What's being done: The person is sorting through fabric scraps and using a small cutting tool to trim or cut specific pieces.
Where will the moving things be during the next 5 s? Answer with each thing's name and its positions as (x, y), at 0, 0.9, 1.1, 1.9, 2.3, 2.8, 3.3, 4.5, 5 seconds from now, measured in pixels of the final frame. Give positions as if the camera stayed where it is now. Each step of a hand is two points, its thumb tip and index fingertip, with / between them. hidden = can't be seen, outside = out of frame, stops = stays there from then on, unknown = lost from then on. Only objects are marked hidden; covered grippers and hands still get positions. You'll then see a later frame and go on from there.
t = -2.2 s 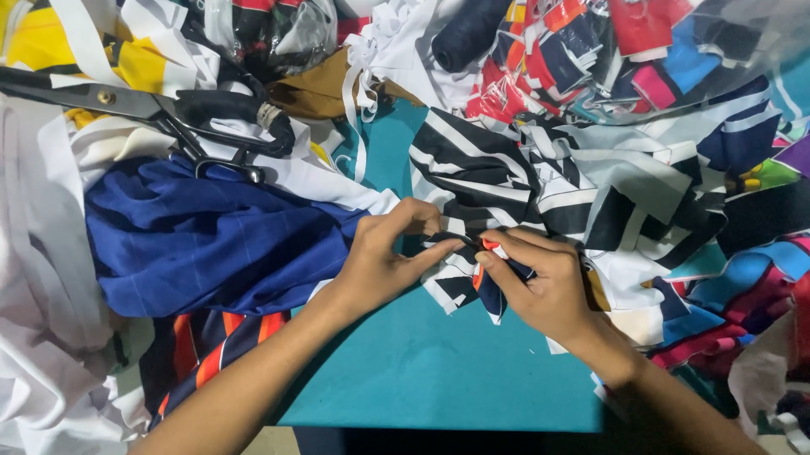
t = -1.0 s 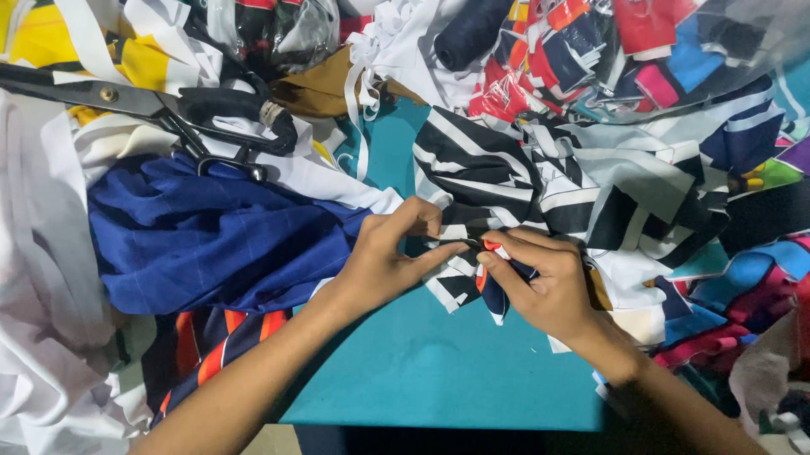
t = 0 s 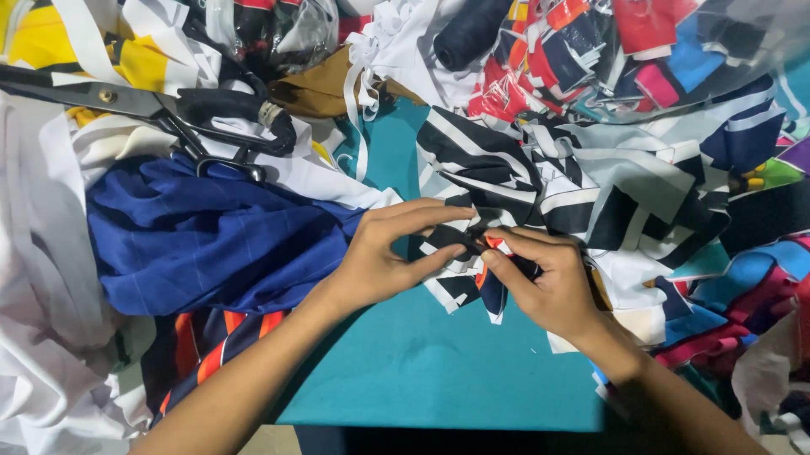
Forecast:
black, white and grey striped fabric: (473, 202) (483, 204) (483, 204) (483, 206) (484, 205) (485, 206) stops
left hand: (464, 246)/(475, 209) (468, 266)/(485, 222) (469, 268)/(483, 222) (468, 267)/(483, 221) (467, 268)/(482, 222) (468, 268)/(484, 222) (471, 270)/(486, 225) (474, 278)/(492, 231) (476, 281)/(495, 234)
right hand: (483, 249)/(477, 236) (484, 255)/(477, 270) (484, 256)/(477, 269) (483, 256)/(475, 263) (486, 257)/(476, 262) (486, 255)/(474, 264) (487, 260)/(478, 264) (485, 255)/(495, 294) (483, 258)/(497, 295)

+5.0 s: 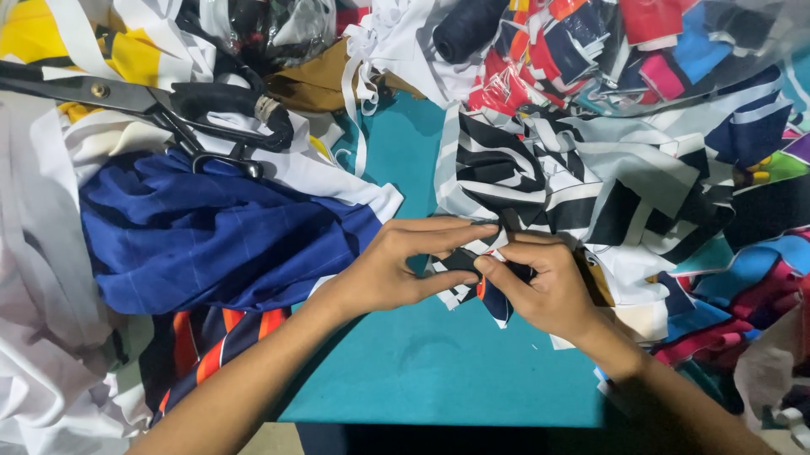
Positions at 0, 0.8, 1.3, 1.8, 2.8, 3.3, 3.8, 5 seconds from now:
black, white and grey striped fabric: (487, 203) (488, 205) (487, 206) (488, 204) (475, 203) (471, 198) (474, 199) (481, 207)
thread snips wrapped in navy and orange cloth: (497, 268) (499, 271) (498, 270) (499, 269) (537, 238) (536, 234) (532, 239) (546, 230)
left hand: (474, 277)/(493, 229) (477, 283)/(497, 233) (475, 283)/(498, 233) (475, 284)/(497, 232) (467, 250)/(474, 215) (479, 242)/(494, 198) (478, 240)/(489, 189) (462, 228)/(463, 228)
right hand: (481, 254)/(495, 291) (478, 253)/(497, 299) (474, 252)/(490, 298) (475, 252)/(492, 299) (504, 223)/(512, 220) (505, 221)/(514, 225) (486, 235)/(505, 234) (497, 222)/(520, 223)

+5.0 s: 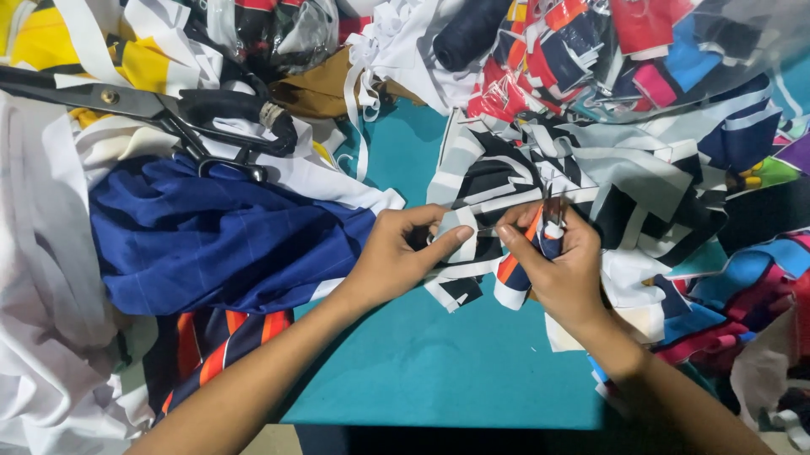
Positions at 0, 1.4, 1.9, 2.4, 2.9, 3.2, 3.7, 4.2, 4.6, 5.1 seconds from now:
black, white and grey striped fabric: (483, 212) (482, 208) (482, 208) (482, 207) (482, 208) (482, 208) (483, 208) (484, 204) (469, 218) (454, 203)
thread snips wrapped in navy and orange cloth: (547, 235) (487, 254) (489, 254) (490, 254) (490, 253) (492, 253) (493, 253) (501, 240) (560, 229) (561, 234)
left hand: (464, 233)/(465, 233) (459, 220)/(458, 223) (468, 226)/(465, 227) (468, 224)/(467, 226) (469, 223)/(467, 224) (470, 227)/(469, 228) (470, 225)/(469, 226) (466, 223)/(465, 222) (429, 206)/(429, 234) (423, 224)/(426, 208)
right hand: (499, 227)/(521, 228) (483, 246)/(469, 240) (482, 246)/(471, 248) (482, 240)/(472, 255) (485, 244)/(475, 258) (487, 245)/(476, 263) (485, 243)/(477, 260) (503, 232)/(486, 224) (514, 228)/(524, 198) (531, 219)/(518, 220)

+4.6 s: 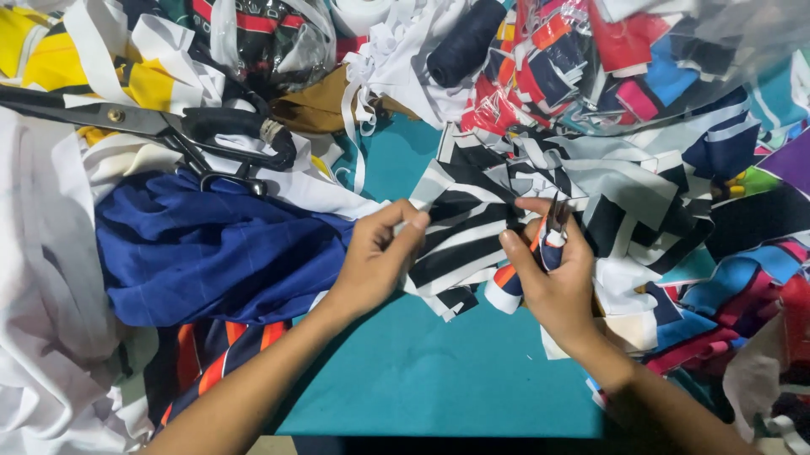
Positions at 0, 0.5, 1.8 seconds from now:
black, white and grey striped fabric: (463, 227) (448, 214) (426, 229)
thread snips wrapped in navy and orange cloth: (551, 238) (552, 242) (469, 311)
left hand: (424, 217)/(424, 243) (419, 233)/(421, 219) (358, 176)/(368, 186)
right hand: (506, 236)/(516, 208) (523, 228)/(511, 229) (447, 317)/(427, 304)

